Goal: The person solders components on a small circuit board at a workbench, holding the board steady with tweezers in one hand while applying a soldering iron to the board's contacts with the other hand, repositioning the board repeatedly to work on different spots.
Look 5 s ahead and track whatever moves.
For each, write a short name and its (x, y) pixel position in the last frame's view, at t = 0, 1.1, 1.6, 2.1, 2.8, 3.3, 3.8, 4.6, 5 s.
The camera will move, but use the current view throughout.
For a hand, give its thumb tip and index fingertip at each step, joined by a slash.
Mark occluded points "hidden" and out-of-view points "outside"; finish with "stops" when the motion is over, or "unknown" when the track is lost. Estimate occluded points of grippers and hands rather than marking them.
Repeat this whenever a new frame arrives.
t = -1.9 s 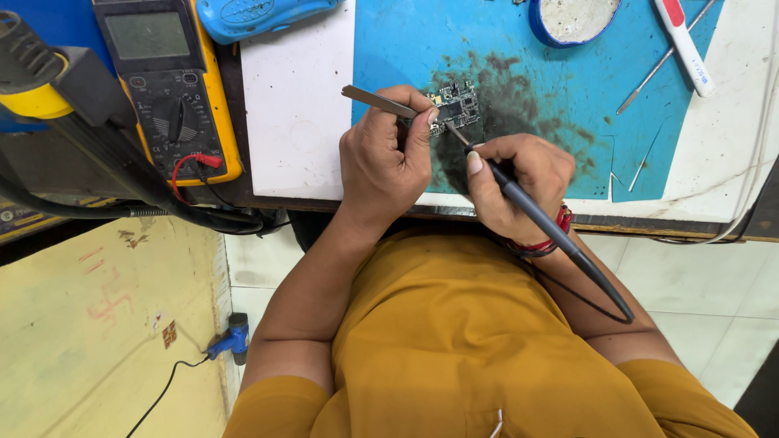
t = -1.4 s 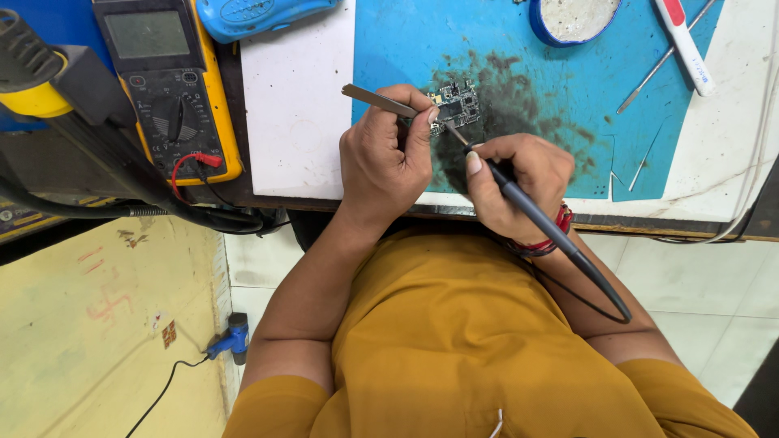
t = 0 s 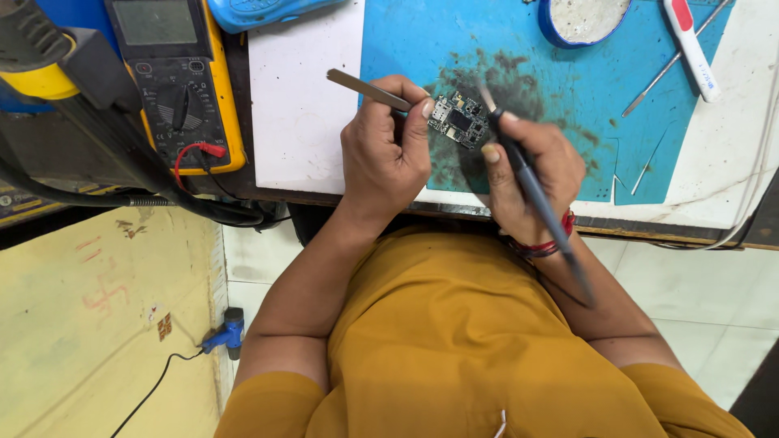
small black circuit board: (459, 120) (462, 120) (463, 120) (455, 117) (447, 83) (440, 114) (450, 113) stops
metal tweezers: (379, 94) (391, 93) (392, 93) (395, 93) (352, 105) (329, 111) (396, 116) (411, 118) (412, 114)
dark grey soldering iron: (532, 186) (537, 201) (537, 203) (491, 158) (483, 116) (466, 136) (584, 177) (562, 194) (554, 197)
left hand: (427, 99)/(417, 95) (433, 100)/(422, 98) (433, 101)/(423, 97) (435, 101)/(425, 95) (403, 101)/(388, 83) (376, 100)/(359, 87) (444, 110)/(434, 109) (458, 114)/(443, 112) (458, 112)/(443, 109)
right hand: (489, 141)/(510, 121) (482, 155)/(489, 156) (485, 157)/(488, 154) (472, 146)/(477, 100) (468, 104)/(479, 55) (444, 135)/(448, 74) (522, 127)/(533, 114) (507, 144)/(514, 151) (502, 145)/(509, 152)

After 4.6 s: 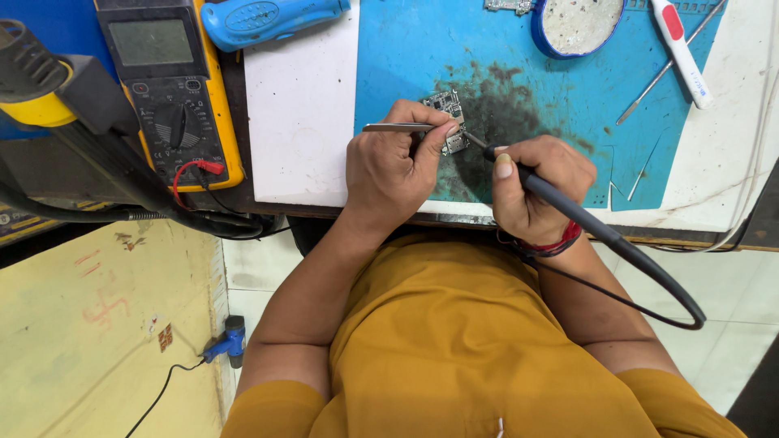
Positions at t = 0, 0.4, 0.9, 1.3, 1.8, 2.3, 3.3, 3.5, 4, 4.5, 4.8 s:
metal tweezers: (408, 128) (408, 124) (410, 123) (375, 120) (396, 121) stops
dark grey soldering iron: (559, 201) (552, 203) (551, 211) (483, 168) (578, 187) (563, 193) (556, 196) (555, 198) (555, 199) (555, 199) (536, 193)
left hand: (454, 123)/(439, 121) (454, 121)/(438, 119) (454, 121)/(439, 118) (431, 117)/(418, 102) (440, 118)/(433, 113) (441, 119)/(433, 115) stops
right hand: (503, 152)/(510, 158) (499, 152)/(506, 159) (500, 153)/(502, 150) (448, 155)/(467, 115) (513, 144)/(519, 128) (506, 153)/(516, 152) (501, 152)/(510, 157) (501, 152)/(510, 157) (501, 151)/(509, 156) (503, 153)/(510, 157) (498, 145)/(506, 126)

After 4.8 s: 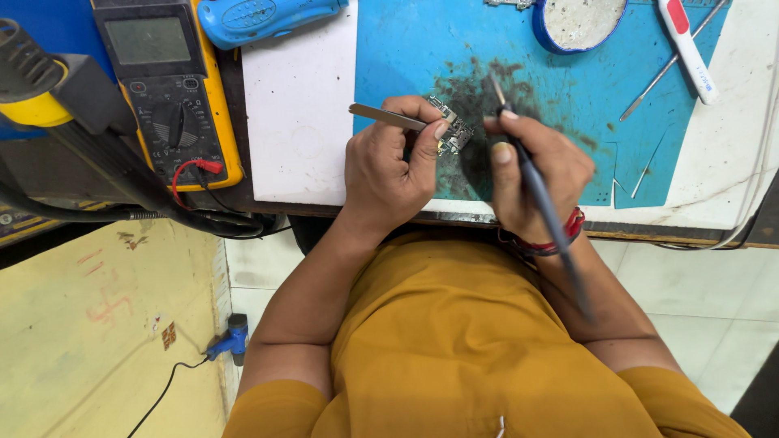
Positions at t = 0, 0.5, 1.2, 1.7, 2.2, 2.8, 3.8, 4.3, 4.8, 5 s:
dark grey soldering iron: (538, 191) (541, 206) (549, 215) (550, 214) (549, 214) (548, 216) (540, 221) stops
right hand: (499, 142)/(508, 123) (500, 156)/(504, 142) (496, 168)/(504, 166) stops

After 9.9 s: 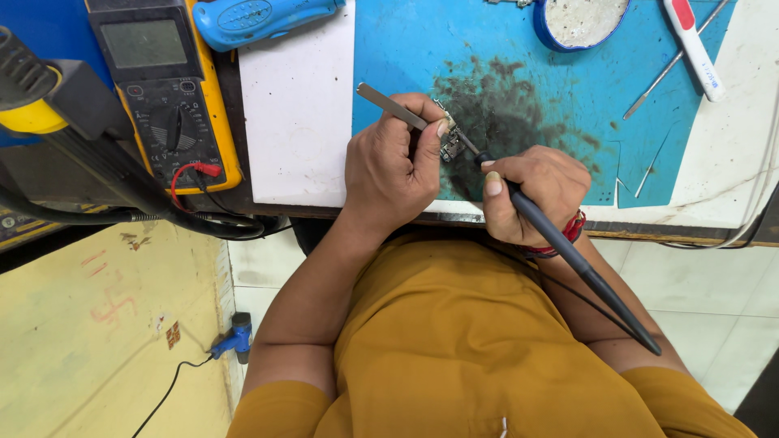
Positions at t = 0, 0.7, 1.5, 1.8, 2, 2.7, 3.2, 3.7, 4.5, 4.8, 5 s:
small black circuit board: (448, 129) (447, 130) (444, 131) (444, 131) (444, 134) (444, 135) (445, 135) (445, 135) (437, 133) (424, 120) (422, 116)
metal tweezers: (399, 111) (398, 110) (388, 115) (394, 115) (395, 113) (395, 112) (396, 113) (395, 111) (364, 115) (320, 109) (326, 110)
dark grey soldering iron: (539, 221) (539, 221) (561, 198) (569, 211) (571, 215) (561, 213) (560, 213) (560, 214) (525, 181) (466, 160) (468, 158)
left hand: (441, 119)/(432, 115) (441, 121)/(433, 116) (438, 117)/(428, 112) (441, 116)/(432, 109) (441, 118)/(431, 111) (438, 117)/(429, 112) (440, 119)/(432, 111) (440, 117)/(431, 113) (407, 111)/(399, 99) (358, 98)/(347, 86) (365, 103)/(353, 92)
right hand: (491, 170)/(498, 168) (490, 169)/(497, 168) (511, 161)/(528, 146) (515, 160)/(520, 165) (510, 164)/(519, 171) (501, 163)/(509, 168) (502, 164)/(510, 169) (501, 164)/(512, 169) (494, 145)/(497, 126) (450, 157)/(446, 121) (445, 149)/(445, 111)

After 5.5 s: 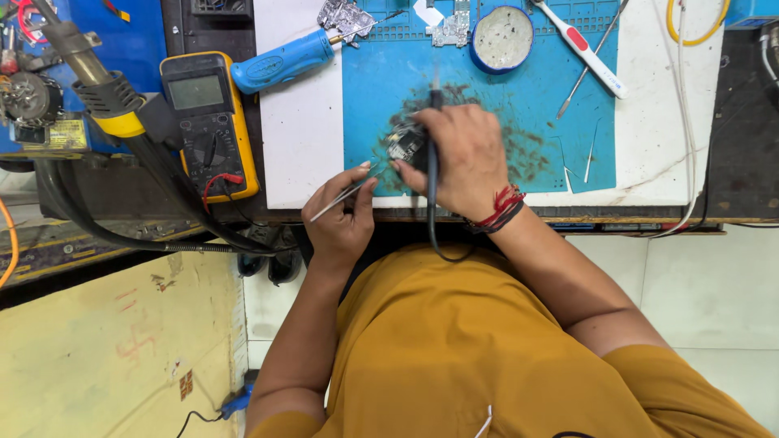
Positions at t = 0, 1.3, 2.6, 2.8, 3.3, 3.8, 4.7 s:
small black circuit board: (408, 141) (424, 141) stops
metal tweezers: (342, 197) (372, 168) stops
dark grey soldering iron: (433, 152) (513, 209) stops
left hand: (374, 179)/(363, 172) (404, 157)/(399, 154) stops
right hand: (403, 164)/(418, 117) (454, 171)/(464, 174) (457, 173)/(465, 174) stops

